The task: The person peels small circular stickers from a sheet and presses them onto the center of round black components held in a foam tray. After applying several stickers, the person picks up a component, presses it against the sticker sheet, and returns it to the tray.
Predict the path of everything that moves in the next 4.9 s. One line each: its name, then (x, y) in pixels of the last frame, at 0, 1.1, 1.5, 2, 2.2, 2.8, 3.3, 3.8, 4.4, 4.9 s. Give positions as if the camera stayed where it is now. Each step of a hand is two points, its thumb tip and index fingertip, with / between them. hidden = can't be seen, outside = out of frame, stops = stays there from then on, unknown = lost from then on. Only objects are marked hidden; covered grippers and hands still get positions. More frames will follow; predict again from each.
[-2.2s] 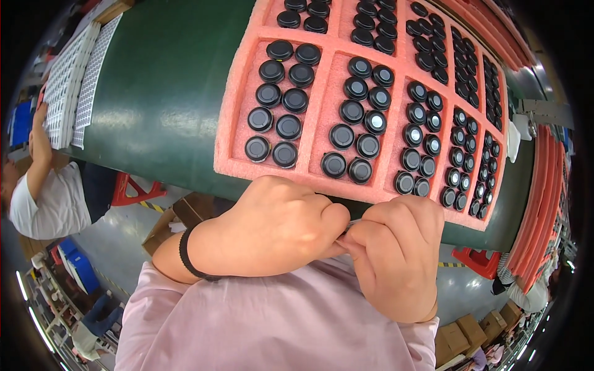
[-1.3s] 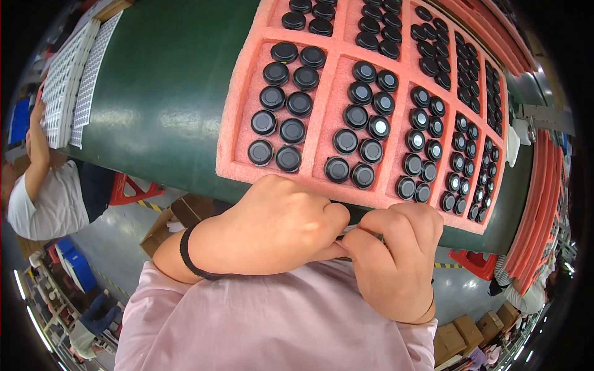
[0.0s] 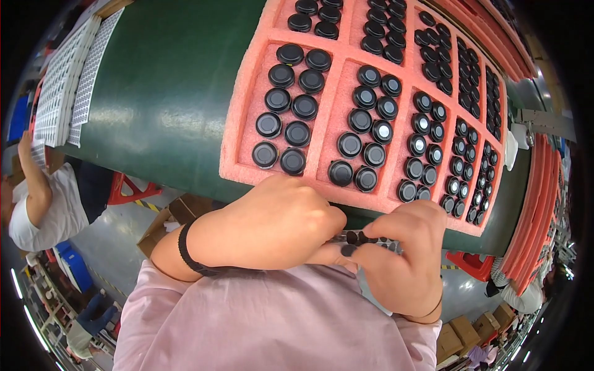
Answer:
clear sheet of black round stickers: (367, 244) (399, 224) (399, 223) (402, 223) (403, 226) (388, 210) (385, 217) (389, 194) (392, 189) (394, 190)
small black round sticker: (348, 250) (385, 133) stops
small black round sticker: hidden hidden hidden hidden hidden hidden (383, 202) (397, 152) (370, 102) (371, 105)
left hand: (321, 250)/(316, 234) (367, 208)/(362, 199) (367, 206)/(362, 199) (368, 211)/(363, 198) (367, 225)/(363, 200) (358, 230)/(355, 191) (358, 213)/(352, 203) (359, 205)/(349, 165) (348, 209)/(346, 169) (351, 210)/(347, 171)
right hand: (359, 256)/(363, 253) (398, 144)/(402, 139) (399, 146)/(403, 140) (406, 140)/(408, 135) (414, 139)/(416, 132) (386, 217)/(390, 196) (384, 213)/(388, 192) (401, 157)/(410, 139) (385, 105)/(387, 100) (388, 108)/(390, 101)

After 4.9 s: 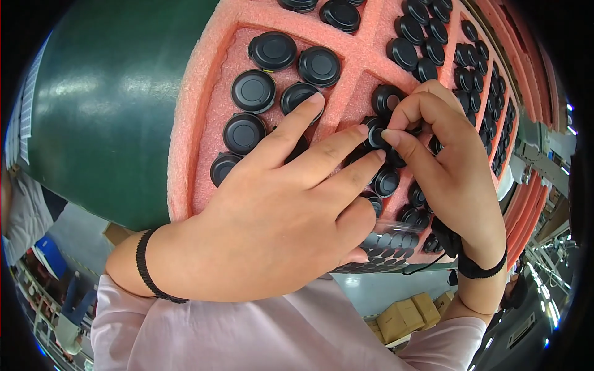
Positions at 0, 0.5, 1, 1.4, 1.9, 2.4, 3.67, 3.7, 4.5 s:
clear sheet of black round stickers: (382, 249) (382, 251) (369, 253) (368, 257) (375, 254) (403, 260) (406, 256) (409, 254) (402, 247)
small black round sticker: hidden hidden hidden (375, 231) (388, 258) (405, 154) stops
left hand: (329, 258)/(331, 220) (333, 256)/(332, 218) (348, 255)/(343, 210) (345, 252)/(339, 213) (346, 261)/(337, 216) (360, 256)/(361, 230) (368, 252)/(364, 217) (369, 251)/(364, 215) (369, 241)/(375, 207)
right hand: (397, 138)/(403, 133) (410, 131)/(419, 126) (380, 243)/(391, 227) (379, 234)/(390, 224) (399, 251)/(413, 246) (416, 160)/(421, 153) (430, 160)/(440, 156) (432, 168)/(442, 163) (411, 225)/(425, 214)

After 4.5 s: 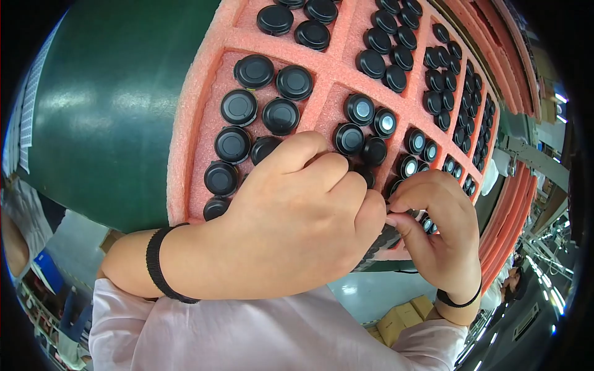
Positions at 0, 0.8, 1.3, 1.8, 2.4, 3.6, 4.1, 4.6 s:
clear sheet of black round stickers: (382, 239) (377, 232) (376, 231) (376, 231) (375, 233) (377, 236) (400, 233) (396, 232)
small black round sticker: (388, 213) (387, 124) (366, 111) (364, 111) (361, 107) stops
small black round sticker: hidden hidden hidden hidden hidden (419, 142) (389, 123) (387, 123)
left hand: (351, 236)/(354, 204) (354, 215)/(353, 186) (357, 206)/(351, 181) (359, 201)/(353, 177) (347, 209)/(349, 182) (351, 213)/(354, 188) (369, 219)/(365, 194) (366, 213)/(360, 189)
right hand: (390, 219)/(401, 208) (395, 137)/(403, 125) (377, 112)/(382, 109) (374, 110)/(380, 107) (409, 127)/(418, 121) (416, 144)/(428, 136) (394, 124)/(401, 121) (394, 123)/(399, 122)

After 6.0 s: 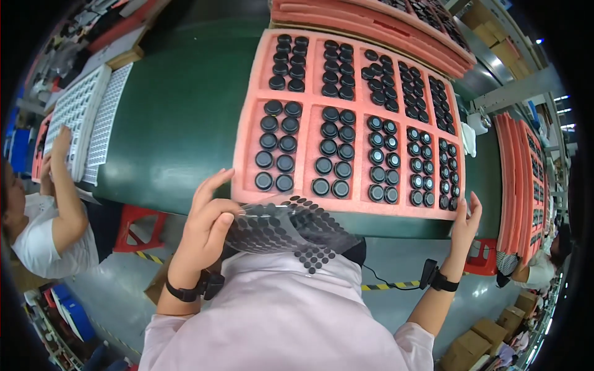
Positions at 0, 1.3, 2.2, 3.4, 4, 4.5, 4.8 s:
clear sheet of black round stickers: (288, 232) (357, 249) (378, 221) (384, 222) (389, 221) (393, 218) (393, 218)
small black round sticker: hidden hidden hidden (392, 210) (376, 154) (373, 158) (373, 157)
left hand: (237, 217)/(241, 213) (321, 265)/(312, 248) (364, 226)/(364, 203) (373, 219)/(380, 199) (378, 219)/(373, 197) (381, 221)/(368, 202) (381, 221)/(369, 201)
right hand: (463, 199)/(468, 193) (424, 255)/(435, 196) (385, 230)/(389, 208) (395, 212)/(401, 204) (383, 154)/(386, 150) (379, 158)/(383, 154) (379, 157)/(383, 153)

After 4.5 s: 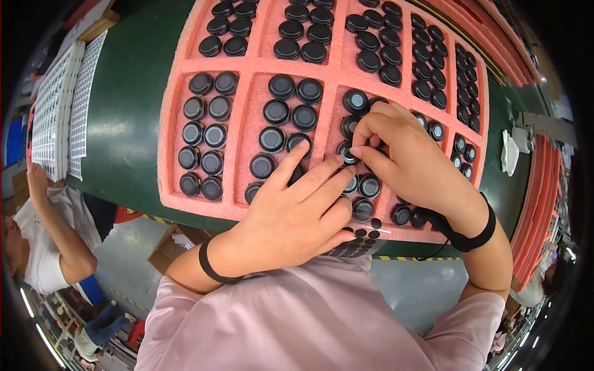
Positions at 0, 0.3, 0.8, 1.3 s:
right hand: (361, 150)/(368, 146) (362, 150)/(367, 146) (363, 145)/(369, 142) (388, 225)/(397, 213)

